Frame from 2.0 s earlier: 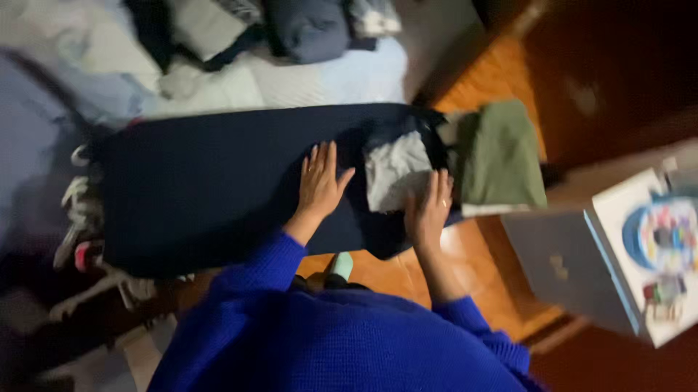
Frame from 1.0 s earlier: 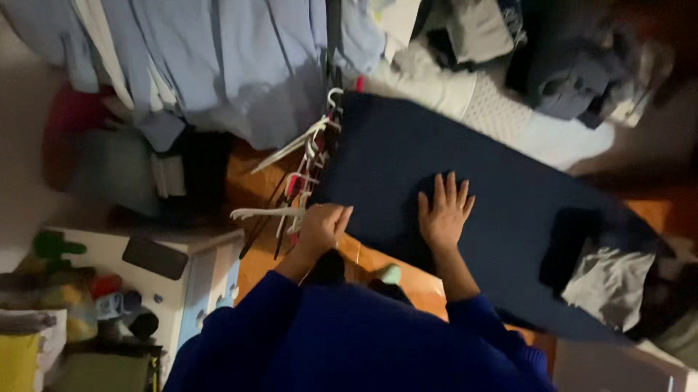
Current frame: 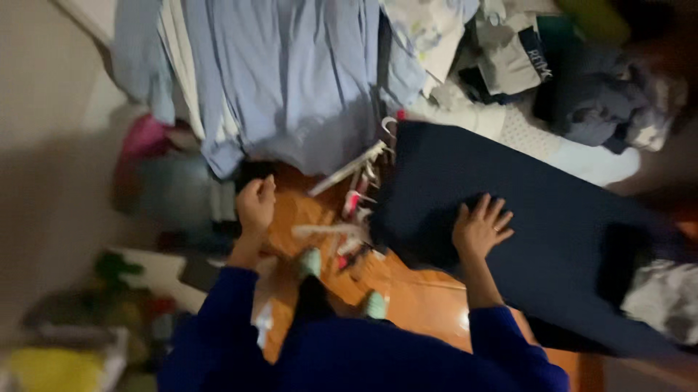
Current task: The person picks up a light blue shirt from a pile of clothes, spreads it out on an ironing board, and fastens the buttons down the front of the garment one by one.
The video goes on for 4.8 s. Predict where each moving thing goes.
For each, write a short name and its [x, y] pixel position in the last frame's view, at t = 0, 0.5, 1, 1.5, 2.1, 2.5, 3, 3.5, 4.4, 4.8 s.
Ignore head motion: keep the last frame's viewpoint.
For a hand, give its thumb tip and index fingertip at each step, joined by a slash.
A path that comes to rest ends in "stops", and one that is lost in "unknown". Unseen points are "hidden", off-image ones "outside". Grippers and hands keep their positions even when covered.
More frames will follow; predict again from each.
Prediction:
light blue button-up shirt: [286, 82] [286, 82] [308, 21] [336, 76] [326, 63] [334, 41] [444, 99] [489, 116] [606, 232] [536, 261]
black clothes hanger: hidden hidden hidden [271, 13] [251, 2] [361, 46] [587, 136] outside outside outside
left hand: [270, 178]/[270, 192] [227, 49]/[198, 44] [214, 45]/[216, 49] [309, 76]/[282, 76] [310, 69]/[305, 71] [339, 74]/[331, 60] [411, 199]/[401, 173] [372, 165]/[335, 141] [428, 208]/[436, 168] [465, 226]/[469, 163]
right hand: [462, 206]/[487, 194] [489, 214]/[510, 209] [491, 217]/[513, 214] [486, 212]/[507, 209] [486, 204]/[509, 200] [431, 166]/[431, 158] [479, 132]/[484, 126] [665, 134]/[629, 97] outside [674, 353]/[658, 357]

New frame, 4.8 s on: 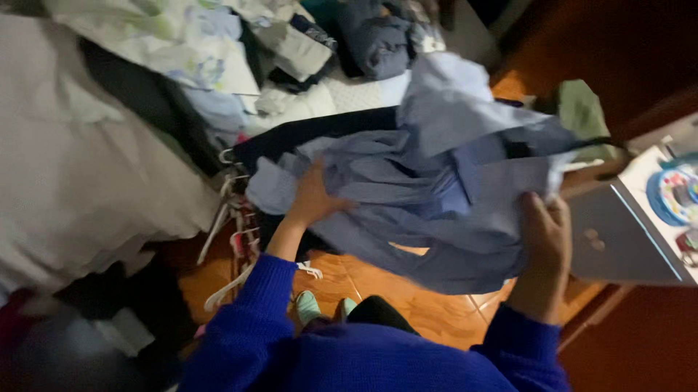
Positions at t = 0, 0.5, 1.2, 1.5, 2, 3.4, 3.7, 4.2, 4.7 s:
light blue button-up shirt: [425, 191] [433, 203] [405, 200] [411, 198] [397, 181] [424, 182] stops
black clothes hanger: [578, 146] [613, 171] [486, 114] [521, 107] [474, 118] [188, 348] [215, 310] [230, 290] [230, 286]
left hand: [354, 206]/[323, 156] [323, 182]/[310, 181] [405, 222]/[348, 195] [345, 193]/[328, 184] [324, 130]/[305, 104] outside [192, 365]/[192, 367] [211, 331]/[211, 329] [182, 326]/[183, 336]
right hand: [526, 193]/[521, 203] [579, 217]/[576, 225] [493, 162]/[496, 174] [509, 172]/[502, 176] [493, 136]/[507, 144] [421, 175]/[426, 159] [423, 172]/[426, 158] stops

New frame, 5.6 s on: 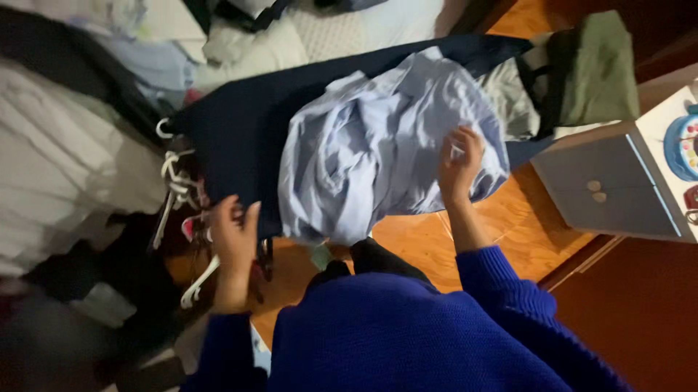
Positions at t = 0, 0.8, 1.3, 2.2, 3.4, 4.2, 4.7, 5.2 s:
light blue button-up shirt: [387, 147] [352, 122] [343, 139] [360, 142] [365, 159] [378, 159] [379, 161] [366, 156]
left hand: [256, 205]/[233, 198] [171, 162]/[136, 150] [300, 222]/[258, 204] [354, 170]/[352, 126] [355, 115]/[353, 119] [408, 127]/[391, 104] [368, 87]/[368, 84] [358, 96]/[352, 85]
right hand: [446, 140]/[450, 131] [470, 57]/[485, 51] [383, 208]/[391, 179] [391, 228]/[379, 207] [466, 148]/[464, 159] [413, 113]/[411, 108] [438, 126]/[434, 90] [423, 91]/[416, 84]

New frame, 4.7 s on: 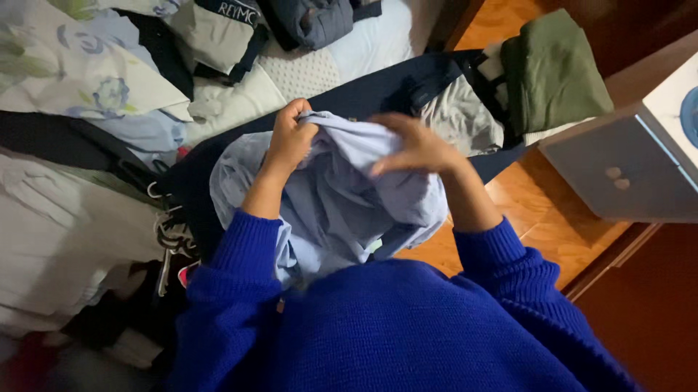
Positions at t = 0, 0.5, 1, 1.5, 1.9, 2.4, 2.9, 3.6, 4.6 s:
light blue button-up shirt: [333, 196] [328, 189] [324, 184] [328, 182] [325, 168] [318, 181] [322, 181] [322, 180] [323, 190]
left hand: [315, 126]/[313, 124] [314, 132]/[309, 123] [289, 123]/[279, 108] [301, 125]/[294, 123] [259, 112]/[242, 104] [290, 112]/[295, 111] [293, 127]/[293, 125] [306, 115]/[311, 125] [309, 114]/[306, 128]
right hand: [378, 158]/[375, 121] [368, 121]/[364, 114] [367, 125]/[365, 120] [356, 115]/[370, 106] [349, 86]/[347, 82] [331, 144]/[334, 126] [374, 112]/[357, 107] [349, 126]/[350, 115] [358, 111]/[357, 121]

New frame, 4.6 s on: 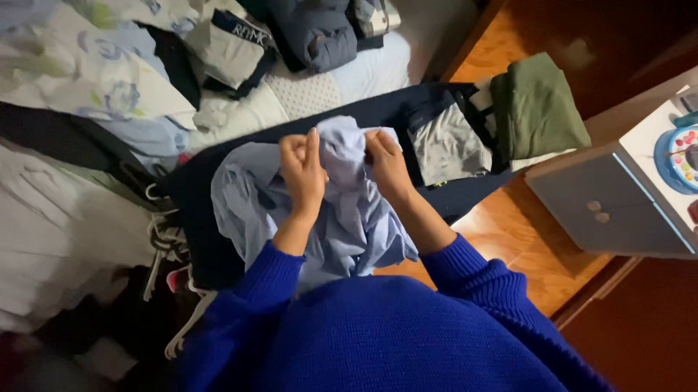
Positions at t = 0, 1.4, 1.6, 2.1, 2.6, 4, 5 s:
left hand: [317, 134]/[313, 147] [326, 160]/[315, 158] [318, 159]/[307, 154] [314, 142]/[329, 137] [325, 139]/[327, 144] [316, 150]/[322, 162] [341, 161]/[331, 155]
right hand: [364, 134]/[362, 144] [371, 147]/[371, 154] [365, 142]/[361, 148] [359, 143]/[352, 152] [353, 157]/[352, 151] [362, 143]/[362, 152] [370, 136]/[348, 147]

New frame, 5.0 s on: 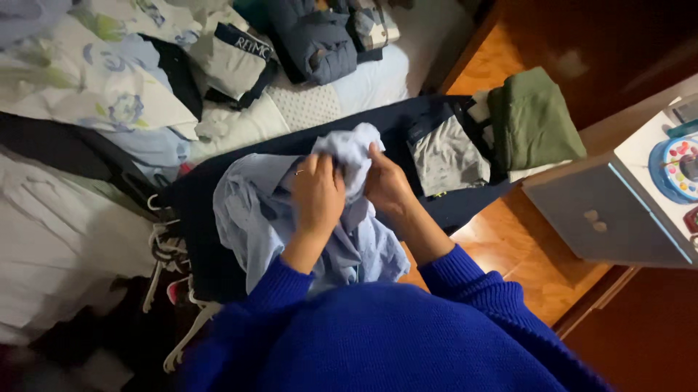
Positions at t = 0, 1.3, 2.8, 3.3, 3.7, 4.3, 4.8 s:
light blue button-up shirt: [333, 218] [331, 214] [319, 211] [321, 209] [335, 213] [329, 214] [329, 212]
left hand: [340, 168]/[331, 162] [341, 158]/[340, 159] [320, 139]/[325, 149] [331, 139]/[335, 150] [346, 167]/[330, 160] [343, 166]/[339, 172] [338, 160]/[335, 163]
right hand: [369, 143]/[347, 154] [358, 149]/[360, 141] [351, 165]/[348, 169] [360, 154]/[349, 162] [369, 148]/[359, 151] [373, 151]/[366, 152] [351, 177]/[351, 150]

